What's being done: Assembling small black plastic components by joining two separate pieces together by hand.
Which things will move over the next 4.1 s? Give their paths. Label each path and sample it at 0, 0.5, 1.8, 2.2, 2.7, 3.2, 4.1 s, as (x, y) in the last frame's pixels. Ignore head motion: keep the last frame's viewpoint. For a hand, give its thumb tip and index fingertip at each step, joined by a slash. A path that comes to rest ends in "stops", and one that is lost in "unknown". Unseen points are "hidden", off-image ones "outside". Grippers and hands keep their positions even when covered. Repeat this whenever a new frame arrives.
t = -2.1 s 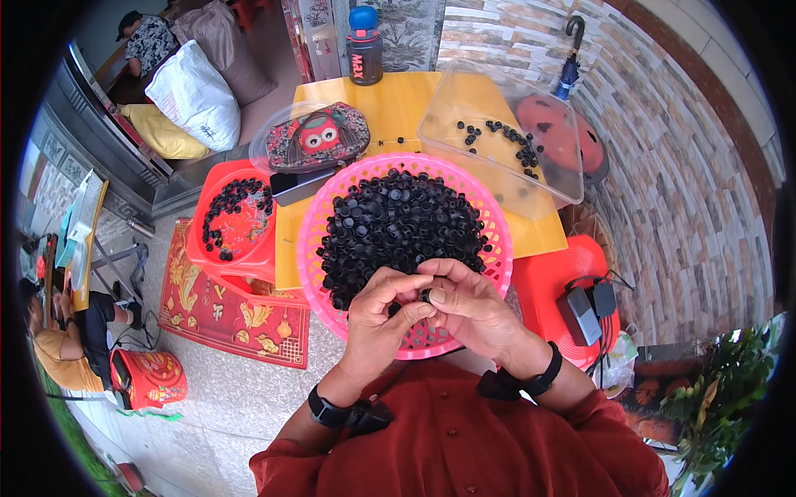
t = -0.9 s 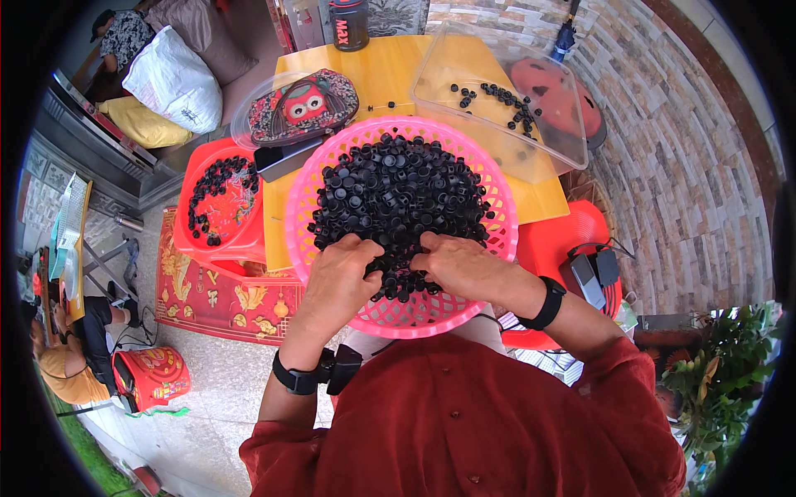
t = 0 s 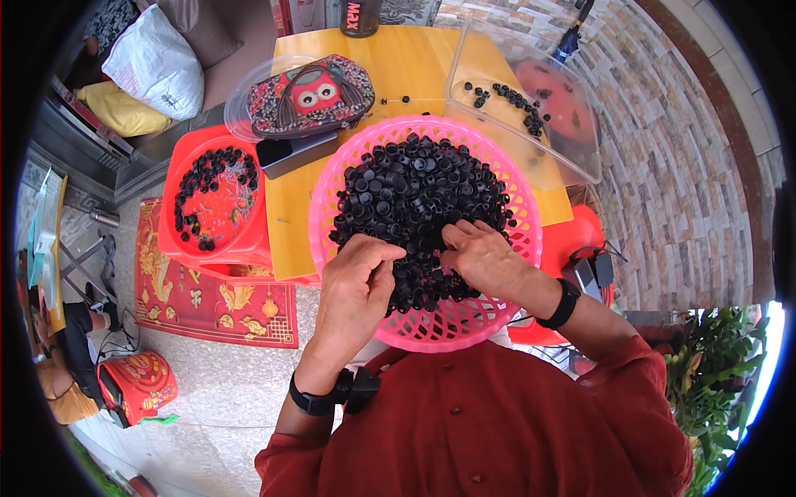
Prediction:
left hand: (387, 266)/(400, 252) (384, 263)/(390, 236) (422, 297)/(421, 290) (369, 230)/(369, 221) (425, 245)/(426, 234) (469, 264)/(464, 260) (447, 264)/(451, 272)
right hand: (458, 267)/(452, 262) (445, 270)/(446, 266) (501, 202)/(508, 199) (504, 195)/(512, 196) (500, 204)/(501, 196) (473, 256)/(473, 248) (463, 261)/(466, 235)

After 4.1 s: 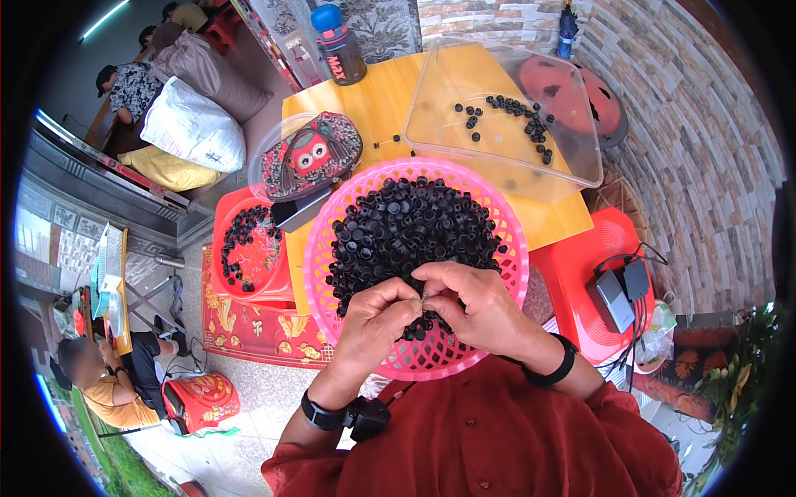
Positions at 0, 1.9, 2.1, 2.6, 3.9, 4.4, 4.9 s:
small black plastic housing: hidden (376, 278) (403, 291) (415, 300) (427, 313) (437, 309) (449, 304)
left hand: (412, 301)/(415, 308) (370, 276)/(387, 257) (402, 299)/(413, 272) (418, 306)/(418, 291) (427, 321)/(419, 283) (428, 321)/(423, 282) (446, 313)/(435, 257)
right hand: (430, 297)/(423, 274) (445, 285)/(440, 274) (435, 292)/(431, 284) (436, 298)/(433, 290) (444, 308)/(439, 300) (441, 312)/(433, 306) (466, 296)/(451, 303)

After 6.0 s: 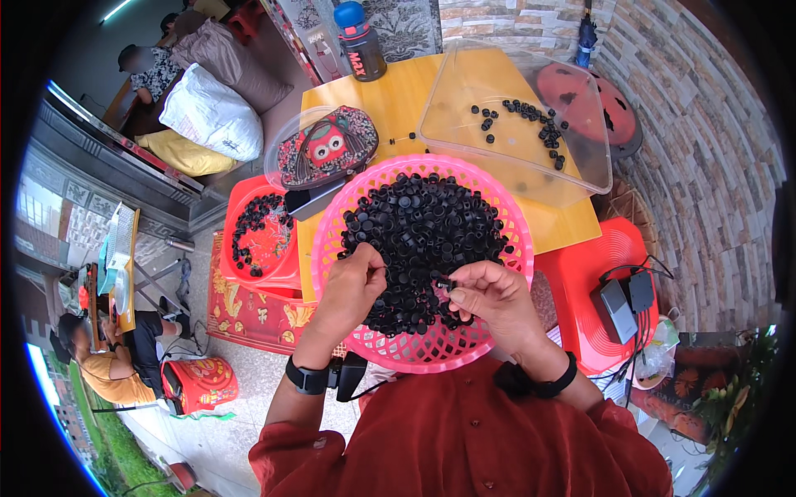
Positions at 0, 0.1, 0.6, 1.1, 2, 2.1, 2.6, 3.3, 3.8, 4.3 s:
small black plastic housing: (446, 285) (443, 286) (433, 297) (429, 304) (435, 301) (434, 302) (429, 304) stops
left hand: (377, 273)/(374, 266) (387, 279)/(386, 279) (421, 310)/(424, 285) (424, 313)/(425, 289) (425, 312)/(425, 290) (425, 313)/(425, 291) (424, 314)/(423, 293) (420, 311)/(421, 287) (419, 314)/(419, 292) (424, 309)/(422, 289)
right hand: (455, 295)/(453, 279) (451, 296)/(450, 281) (441, 304)/(435, 287) (440, 308)/(433, 296) (441, 308)/(438, 292) (440, 309)/(436, 293) (440, 310)/(432, 295) (437, 305)/(434, 292) (436, 310)/(426, 296) (437, 304)/(435, 293)

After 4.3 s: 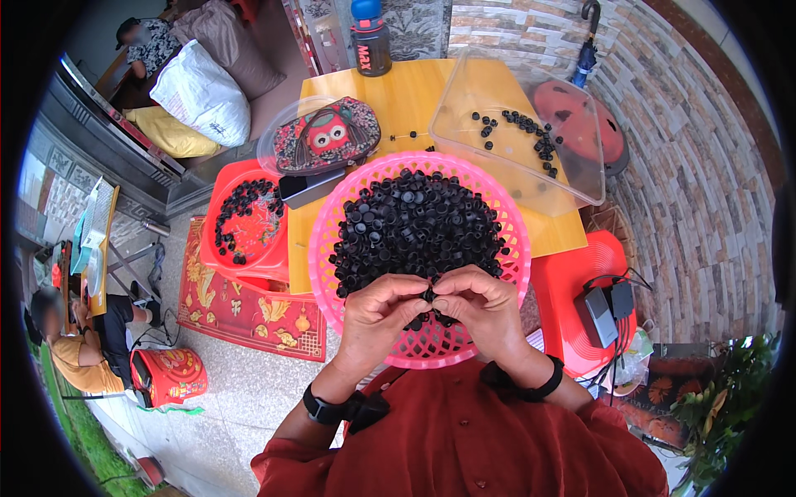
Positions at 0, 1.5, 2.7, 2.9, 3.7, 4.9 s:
small black plastic housing: (429, 296) (430, 304) (579, 157) hidden hidden hidden
round black plastic cap: (428, 296) (429, 304) (579, 157) hidden hidden hidden
left hand: (425, 304)/(425, 284) (426, 307)/(423, 283) (423, 317)/(433, 298) (419, 316)/(432, 308) (415, 325)/(419, 322) (394, 298)/(395, 295)
right hand: (439, 300)/(438, 288) (435, 305)/(439, 300) (592, 161)/(582, 159) (606, 152)/(591, 148) (453, 323)/(450, 316) (484, 252)/(489, 245)

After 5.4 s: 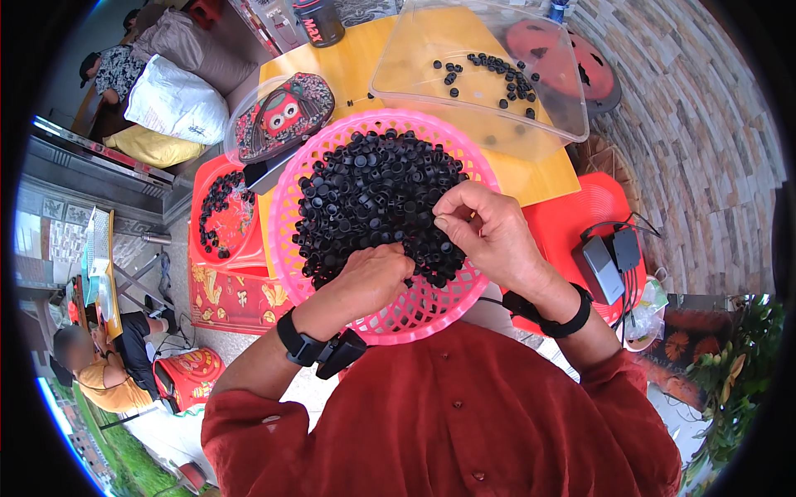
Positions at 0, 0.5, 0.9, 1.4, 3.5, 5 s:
left hand: (401, 284)/(403, 276) (407, 277)/(402, 272) (377, 261)/(376, 259) (385, 234)/(384, 226) (401, 275)/(400, 261) (395, 281)/(391, 267)
right hand: (443, 218)/(452, 216) (442, 229)/(450, 224) (453, 205)/(454, 199) (433, 206)/(430, 207) (436, 257)/(432, 249) (407, 292)/(400, 271)

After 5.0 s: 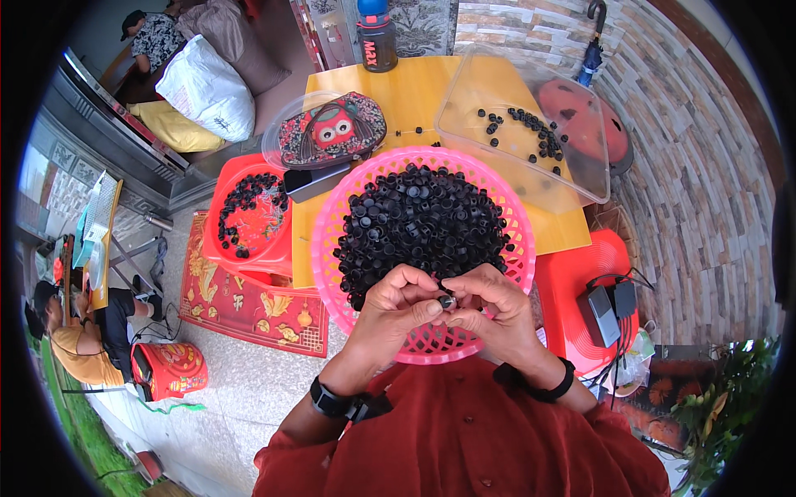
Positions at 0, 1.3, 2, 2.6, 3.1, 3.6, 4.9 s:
round black plastic cap: hidden (434, 282) (443, 292) (438, 290) (438, 298) (440, 294) (435, 305)
left hand: (439, 305)/(436, 291) (442, 291)/(436, 281) (438, 299)/(441, 284) (435, 305)/(429, 269) (432, 308)/(435, 287) (433, 303)/(438, 282) (434, 310)/(434, 293)
right hand: (449, 316)/(448, 296) (446, 302)/(454, 286) (466, 294)/(465, 282) (460, 302)/(459, 288) (455, 305)/(454, 291) (455, 300)/(453, 286) (449, 309)/(449, 297)

